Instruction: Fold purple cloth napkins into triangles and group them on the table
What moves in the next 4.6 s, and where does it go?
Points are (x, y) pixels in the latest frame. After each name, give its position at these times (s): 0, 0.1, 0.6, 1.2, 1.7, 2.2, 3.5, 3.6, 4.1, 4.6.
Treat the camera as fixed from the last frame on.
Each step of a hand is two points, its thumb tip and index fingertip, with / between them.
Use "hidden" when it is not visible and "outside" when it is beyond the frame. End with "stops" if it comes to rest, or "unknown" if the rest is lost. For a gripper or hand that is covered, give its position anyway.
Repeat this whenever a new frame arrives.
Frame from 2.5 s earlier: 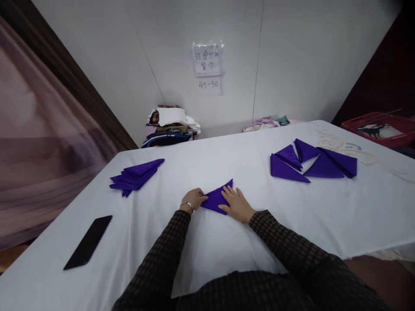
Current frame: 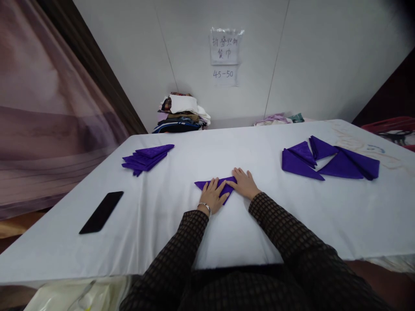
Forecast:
right hand: (228, 180)/(231, 171) (228, 180)/(231, 171) (228, 181)/(231, 171) (212, 197)/(212, 180) (229, 183)/(231, 174) unknown

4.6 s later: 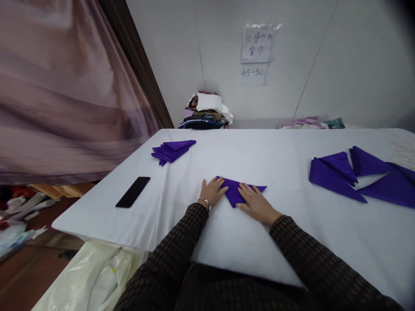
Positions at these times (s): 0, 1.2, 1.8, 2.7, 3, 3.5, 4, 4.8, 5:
left hand: (227, 187)/(226, 180) (216, 178)/(219, 179) (247, 196)/(246, 183) (234, 191)/(225, 178) (230, 188)/(223, 178) (244, 204)/(238, 186) (246, 209)/(239, 190) stops
right hand: (236, 205)/(236, 188) (237, 206)/(236, 188) (237, 206)/(235, 186) (236, 207)/(236, 189) (236, 207)/(236, 189) (238, 206)/(237, 188) (251, 200)/(250, 184) (249, 211)/(251, 193) (248, 205)/(248, 189)

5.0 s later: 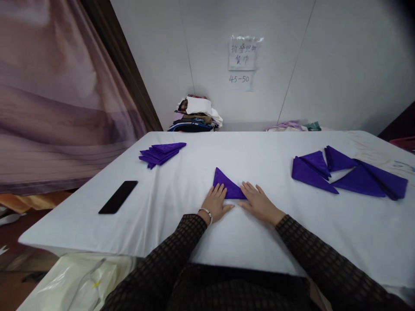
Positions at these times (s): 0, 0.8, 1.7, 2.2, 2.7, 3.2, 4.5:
left hand: (233, 205)/(227, 189) (235, 209)/(228, 188) (233, 206)/(227, 189) (221, 190)/(222, 187) (223, 185)/(219, 179) (227, 182)/(228, 178) (226, 180)/(225, 173)
right hand: (238, 203)/(238, 187) (212, 184)/(211, 175) (242, 192)/(240, 186) (234, 195)/(237, 190) (234, 201)/(236, 197) (237, 195)/(237, 178) (243, 195)/(241, 186)

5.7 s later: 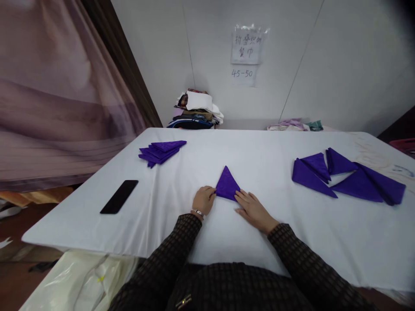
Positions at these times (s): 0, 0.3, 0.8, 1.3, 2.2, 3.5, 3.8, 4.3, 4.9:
left hand: (214, 194)/(218, 190) (213, 195)/(218, 191) (213, 194)/(217, 194) (227, 188)/(229, 183) (233, 180)/(228, 170) (236, 191)/(231, 179) (237, 192)/(233, 180) (239, 196)/(233, 180) (238, 197)/(233, 181)

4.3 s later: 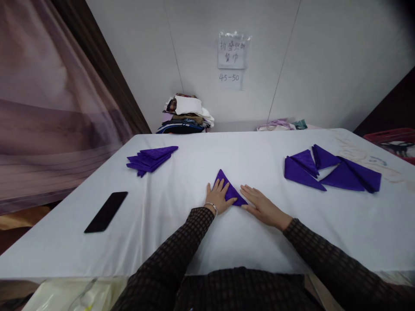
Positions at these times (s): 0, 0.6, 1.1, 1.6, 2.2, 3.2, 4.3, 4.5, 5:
right hand: (243, 207)/(237, 191) (207, 179)/(205, 173) (204, 171)/(201, 165) (209, 157)/(208, 157) (237, 220)/(234, 200) (250, 207)/(249, 205) (224, 211)/(225, 193) (226, 211)/(225, 195) (244, 208)/(238, 197)

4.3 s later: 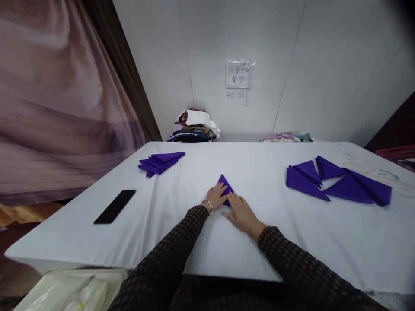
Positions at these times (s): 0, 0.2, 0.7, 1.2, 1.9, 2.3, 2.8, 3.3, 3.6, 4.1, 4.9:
purple cloth napkin: (224, 194) (224, 194) (232, 200) (234, 202) stops
left hand: (226, 196)/(227, 187) (221, 193)/(221, 189) (212, 194)/(213, 192) (211, 195)/(215, 188) (212, 202)/(213, 202) (214, 202)/(212, 203) (211, 203)/(212, 206) (212, 201)/(213, 206) (215, 201)/(213, 207) (213, 202)/(212, 207) (238, 213)/(237, 199)
right hand: (224, 214)/(225, 196) (226, 214)/(226, 199) (243, 212)/(238, 202) (245, 209)/(240, 202) (236, 210)/(239, 199) (235, 212)/(239, 199) unknown

